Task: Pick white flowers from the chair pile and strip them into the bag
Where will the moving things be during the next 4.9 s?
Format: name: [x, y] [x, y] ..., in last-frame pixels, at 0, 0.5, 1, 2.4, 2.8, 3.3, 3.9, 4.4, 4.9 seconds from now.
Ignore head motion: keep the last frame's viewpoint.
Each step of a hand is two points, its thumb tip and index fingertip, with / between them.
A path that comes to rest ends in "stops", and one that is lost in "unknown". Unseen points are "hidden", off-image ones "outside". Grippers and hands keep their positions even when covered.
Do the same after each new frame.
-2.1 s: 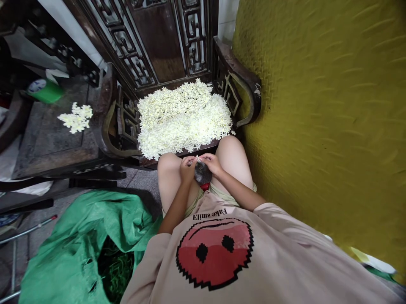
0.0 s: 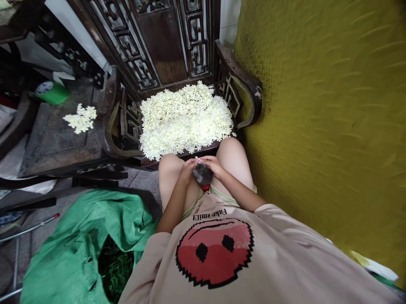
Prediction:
left hand: [199, 159]/[199, 161] [201, 159]/[200, 160] [200, 160]/[199, 162] [192, 156]/[192, 157] [187, 151]/[186, 154] [182, 123]/[182, 124] [199, 157]/[198, 156] [197, 158]/[195, 160] [196, 160]/[195, 161]
right hand: [199, 160]/[198, 160] [201, 160]/[200, 160] [201, 160]/[200, 162] [201, 155]/[201, 157] [204, 153]/[204, 155] [197, 159]/[198, 162] [199, 154]/[199, 155] [197, 160]/[198, 160] [197, 162]/[197, 162]

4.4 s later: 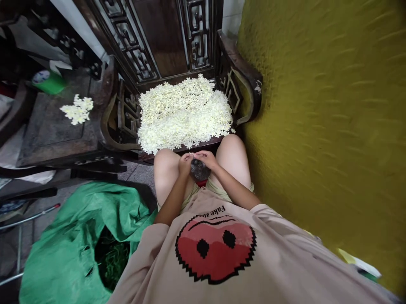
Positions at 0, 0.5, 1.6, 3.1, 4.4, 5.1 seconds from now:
left hand: [194, 154]/[193, 155] [194, 155]/[192, 157] [189, 155]/[186, 150] [197, 156]/[196, 157] [196, 156]/[194, 158] [198, 158]/[199, 160]
right hand: [195, 156]/[195, 156] [194, 158]/[194, 157] [180, 113]/[186, 119] [197, 153]/[197, 153] [197, 155]/[198, 154] [202, 155]/[202, 155]

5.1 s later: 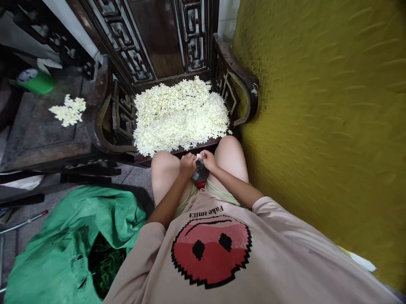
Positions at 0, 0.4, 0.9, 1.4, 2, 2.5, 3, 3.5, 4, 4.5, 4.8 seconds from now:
small cream-white flower: [199, 156] [195, 153] [196, 154] [192, 149] [189, 146] [184, 142] [183, 152] [178, 147] [178, 148] [183, 165] [183, 151]
left hand: [196, 159]/[196, 161] [196, 153]/[193, 159] [194, 153]/[193, 154] [190, 146]/[188, 151] [184, 140]/[185, 145] [183, 138]/[181, 141] [178, 142]/[179, 149] [175, 149]/[172, 145] [177, 151]/[176, 150] [176, 160]/[179, 167] [179, 154]/[179, 156]
right hand: [200, 157]/[199, 156] [196, 154]/[196, 154] [196, 153]/[196, 154] [193, 148]/[194, 149] [191, 143]/[192, 145] [183, 137]/[183, 141] [183, 149]/[186, 151] [179, 148]/[179, 147] [181, 144]/[183, 146] [184, 162]/[185, 167] [183, 150]/[187, 153]

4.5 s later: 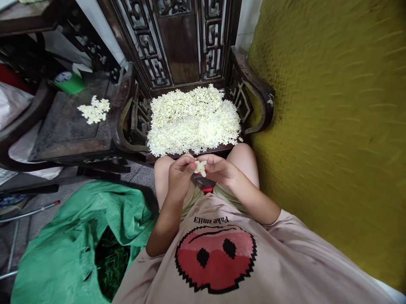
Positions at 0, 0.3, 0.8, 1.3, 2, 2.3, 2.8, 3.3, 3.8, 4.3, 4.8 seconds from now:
small cream-white flower: [200, 168] [199, 155] [200, 161] [201, 159] [201, 162] [202, 162] [202, 163] [200, 162] [203, 161] stops
left hand: [196, 162]/[196, 169] [196, 157]/[194, 159] [197, 163]/[198, 167] [199, 159]/[198, 162] [198, 162]/[200, 167] [197, 161]/[200, 158] [197, 160]/[204, 158] [197, 161]/[201, 161] [198, 163]/[201, 157] [203, 164]/[203, 164] [201, 164]/[202, 165]
right hand: [204, 165]/[201, 169] [200, 153]/[203, 156] [202, 158]/[202, 159] [203, 160]/[203, 155] [202, 163]/[202, 164] [203, 162]/[203, 165] [204, 162]/[203, 167] [202, 165]/[200, 162] [204, 162]/[203, 160] stops

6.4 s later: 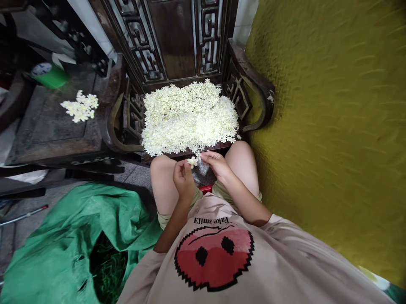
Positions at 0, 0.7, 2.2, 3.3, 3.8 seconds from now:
small white flower: [199, 155] [198, 160] [204, 157] [200, 153] [205, 143]
left hand: [186, 162]/[188, 164] [190, 166]/[190, 162] [196, 163]/[196, 167] [183, 163]/[185, 168] [190, 164]/[191, 168]
right hand: [200, 156]/[200, 155] [196, 163]/[196, 163] [198, 163]/[198, 162] [201, 151]/[201, 151] [204, 143]/[204, 141]

